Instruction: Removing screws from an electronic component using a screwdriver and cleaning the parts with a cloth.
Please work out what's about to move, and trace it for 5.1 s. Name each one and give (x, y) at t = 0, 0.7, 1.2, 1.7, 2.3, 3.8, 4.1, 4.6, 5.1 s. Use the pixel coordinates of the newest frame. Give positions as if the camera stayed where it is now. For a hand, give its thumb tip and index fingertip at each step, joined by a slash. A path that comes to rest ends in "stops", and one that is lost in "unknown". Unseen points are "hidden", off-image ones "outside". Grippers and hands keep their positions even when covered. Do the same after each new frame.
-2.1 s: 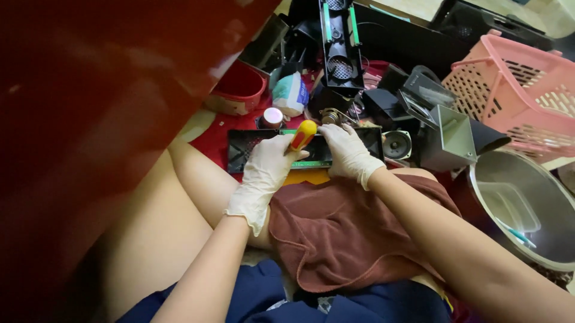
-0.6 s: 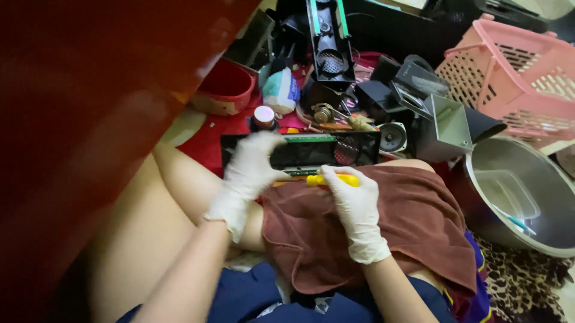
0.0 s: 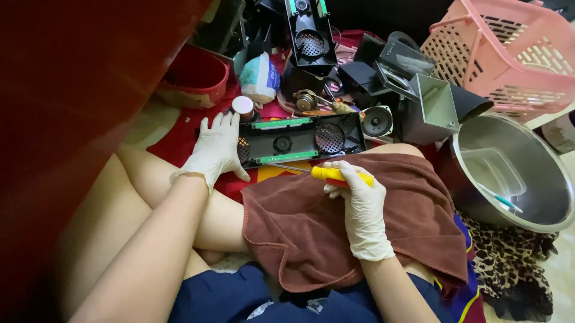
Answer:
yellow and red screwdriver: (323, 173) (322, 177) (310, 183) (309, 182) (289, 175) (300, 153) (292, 165) (294, 161) (296, 160)
long black speaker casing with green circuit strips: (286, 143) (298, 140) (297, 142) (297, 141) (296, 139) (290, 145) (283, 146) stops
left hand: (247, 180)/(234, 115) (264, 178)/(247, 136) stops
right hand: (341, 161)/(336, 162) (326, 167)/(330, 166) (308, 182)/(314, 173) (302, 173)/(298, 170) (288, 186)/(279, 168) (298, 161)/(296, 138) (291, 174)/(287, 155) (299, 168)/(290, 126) (289, 165)/(278, 133)

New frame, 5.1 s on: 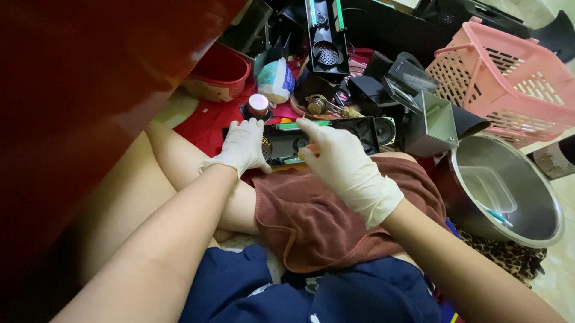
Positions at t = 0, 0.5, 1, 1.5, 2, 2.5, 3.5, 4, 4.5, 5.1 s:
yellow and red screwdriver: (310, 150) (309, 153) (310, 151) (325, 144) (353, 140) (345, 160) (341, 160) stops
left hand: (269, 173)/(259, 126) (269, 173)/(259, 126) (269, 174)/(260, 124) (271, 174)/(262, 117) (277, 168)/(273, 157) (272, 166)/(272, 169) (280, 154)/(285, 151) (277, 156)/(276, 157) (279, 174)/(273, 166) (259, 135)/(258, 130)
right hand: (302, 153)/(296, 123) (306, 153)/(313, 134) (302, 161)/(310, 131) (322, 141)/(329, 121) (372, 126)/(378, 126) (360, 150)/(363, 150) (361, 150)/(361, 150) (362, 152)/(362, 153) (358, 154)/(358, 155) (354, 153)/(355, 154)

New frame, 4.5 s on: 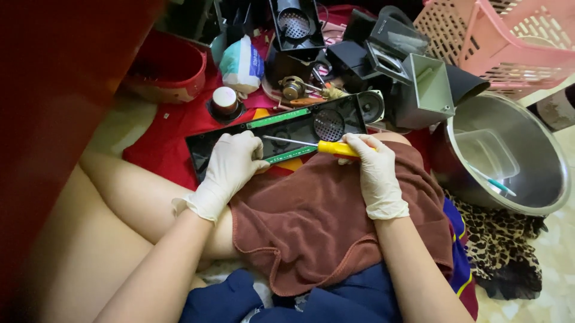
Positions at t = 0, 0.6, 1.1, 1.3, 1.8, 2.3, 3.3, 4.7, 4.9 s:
yellow and red screwdriver: (328, 147) (327, 147) (324, 143) (322, 145) (323, 145) (323, 145) (332, 133) (350, 135) (347, 135)
left hand: (264, 168)/(255, 162) (235, 127)/(232, 122) (207, 95)/(202, 96) (203, 92)/(194, 99) (210, 67)/(204, 71) (204, 80)/(195, 74) (275, 148)/(245, 107) (308, 157)/(287, 108) (308, 157)/(287, 108)
right hand: (347, 134)/(347, 136) (342, 134)/(344, 134) (342, 132)/(343, 132) (340, 133)/(341, 133) (340, 132)/(340, 134) (339, 132)/(341, 132) (343, 133)/(353, 127) (360, 130)/(374, 131) (359, 130)/(372, 131)

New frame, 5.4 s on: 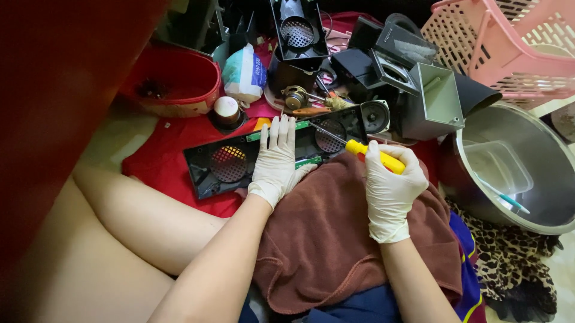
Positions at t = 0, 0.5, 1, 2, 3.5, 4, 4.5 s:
yellow and red screwdriver: (357, 148) (346, 116) (391, 163) (414, 170) (371, 148) (333, 136) (327, 132)
long black speaker casing with green circuit strips: (279, 151) (276, 151) (279, 147) (289, 162) (272, 157) (263, 158) (262, 158)
left hand: (313, 168)/(293, 117) (312, 167)/(290, 117) (303, 175)/(297, 154) (351, 136)/(352, 128) (282, 163)/(267, 129) (301, 160)/(280, 122) (303, 162)/(283, 123)
right hand: (365, 141)/(379, 143) (352, 98)/(369, 106) (413, 157)/(413, 169) (436, 170)/(429, 178) (377, 140)/(393, 141) (329, 130)/(350, 123) (324, 125)/(343, 118)

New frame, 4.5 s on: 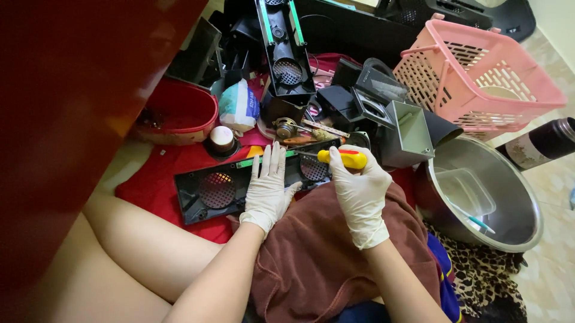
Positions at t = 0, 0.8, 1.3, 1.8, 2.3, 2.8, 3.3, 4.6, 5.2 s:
yellow and red screwdriver: (328, 157) (329, 145) (332, 159) (324, 142) (326, 140) (311, 125) (307, 131) (311, 139) (284, 135)
long black speaker casing with green circuit strips: (265, 179) (266, 180) (266, 180) (268, 179) (266, 180) (265, 179) (265, 180) (264, 182) (234, 184)
left hand: (301, 185)/(284, 149) (300, 185)/(284, 150) (300, 185)/(283, 149) (300, 185)/(283, 150) (300, 185)/(282, 149) (299, 185)/(282, 150) (299, 186)/(282, 151) (298, 192)/(279, 150) (266, 198)/(250, 151)
right hand: (326, 151)/(342, 146) (313, 144)/(328, 138) (323, 157)/(336, 149) (319, 138)/(319, 134) (326, 131)/(335, 141) (305, 137)/(313, 132) (308, 144)/(300, 129) (323, 138)/(310, 133) (286, 152)/(276, 135)

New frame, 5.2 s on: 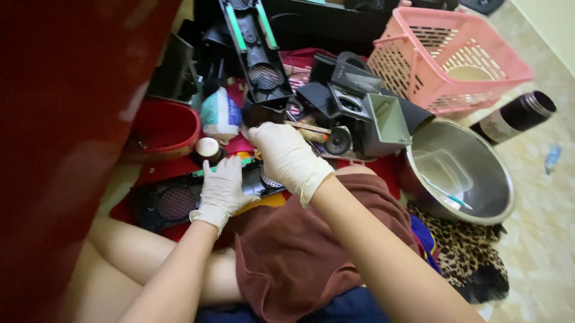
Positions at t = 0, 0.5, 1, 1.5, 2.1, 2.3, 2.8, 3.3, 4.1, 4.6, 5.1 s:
yellow and red screwdriver: (263, 143) (240, 143) (252, 132) (254, 109) (263, 132) (265, 128) stops
long black speaker casing with green circuit strips: (225, 190) (216, 192) (218, 189) (219, 188) (223, 186) (222, 184) (220, 186) (220, 184) (219, 185) (218, 185) (214, 185)
left hand: (257, 199)/(236, 156) (257, 152)/(243, 127) (254, 142)/(255, 137) (258, 141)/(253, 135) (271, 143)/(264, 129) (272, 136)/(266, 123) (271, 142)/(264, 128) (274, 143)/(267, 134) (274, 142)/(268, 130) (271, 140)/(266, 127) (268, 145)/(264, 137)
right hand: (266, 159)/(255, 145) (246, 145)/(241, 123) (241, 111)/(257, 107) (241, 113)/(260, 107) (255, 110)/(275, 113) (263, 122)/(267, 107) (261, 127)/(261, 120) (255, 125)/(262, 118) (258, 125)/(261, 120) (257, 133)/(260, 115) (261, 136)/(257, 114)

